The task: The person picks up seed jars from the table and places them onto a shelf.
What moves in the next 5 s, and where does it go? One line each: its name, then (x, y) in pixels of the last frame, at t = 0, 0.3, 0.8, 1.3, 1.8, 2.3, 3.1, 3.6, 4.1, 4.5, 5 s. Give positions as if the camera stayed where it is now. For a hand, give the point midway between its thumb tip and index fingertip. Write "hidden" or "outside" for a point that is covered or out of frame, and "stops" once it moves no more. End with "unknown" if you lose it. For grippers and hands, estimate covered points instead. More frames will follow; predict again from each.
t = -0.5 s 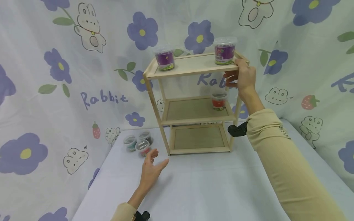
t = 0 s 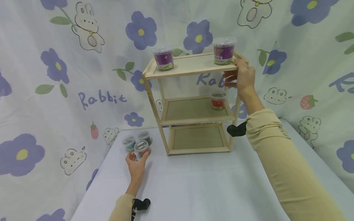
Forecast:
red-label seed jar: (142, 148) (141, 148) (141, 148) (141, 149) (141, 150) (139, 152) (150, 141) (160, 130) (171, 118) (176, 111) (176, 103)
left hand: (132, 152) (132, 150) (134, 147) (133, 147) (134, 148) (132, 149) (142, 138) (153, 128) (165, 116) (171, 106) (170, 99)

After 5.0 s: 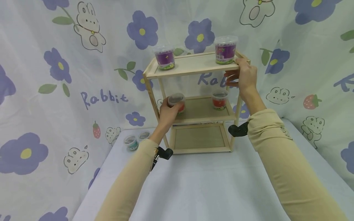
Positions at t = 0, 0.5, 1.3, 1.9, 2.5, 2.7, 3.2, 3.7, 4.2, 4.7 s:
left hand: (171, 99) (169, 98) (166, 99) (167, 106) (157, 123) (148, 127) (123, 134) (117, 139) (123, 141) (122, 143)

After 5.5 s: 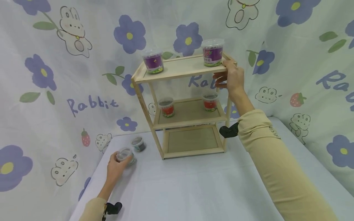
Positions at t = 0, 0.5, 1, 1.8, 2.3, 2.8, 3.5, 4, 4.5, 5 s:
teal-label seed jar: (126, 157) (146, 154) (180, 143) (209, 132) (210, 134) stops
left hand: (117, 155) (141, 153) (176, 141) (204, 132) (205, 133) (200, 135) (183, 148) (151, 156) (127, 143) (130, 142)

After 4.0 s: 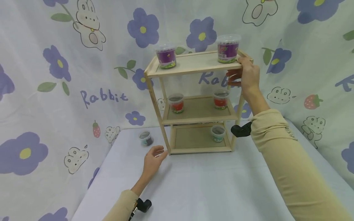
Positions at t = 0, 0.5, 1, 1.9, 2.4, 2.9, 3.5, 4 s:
teal-label jar of dark seeds: (146, 138) (146, 138) (145, 138) (151, 146) (166, 153) (186, 141) (187, 134) (186, 134)
left hand: (159, 150) (136, 136) (138, 136) (145, 144) (162, 153) (181, 139) (181, 132) (179, 133)

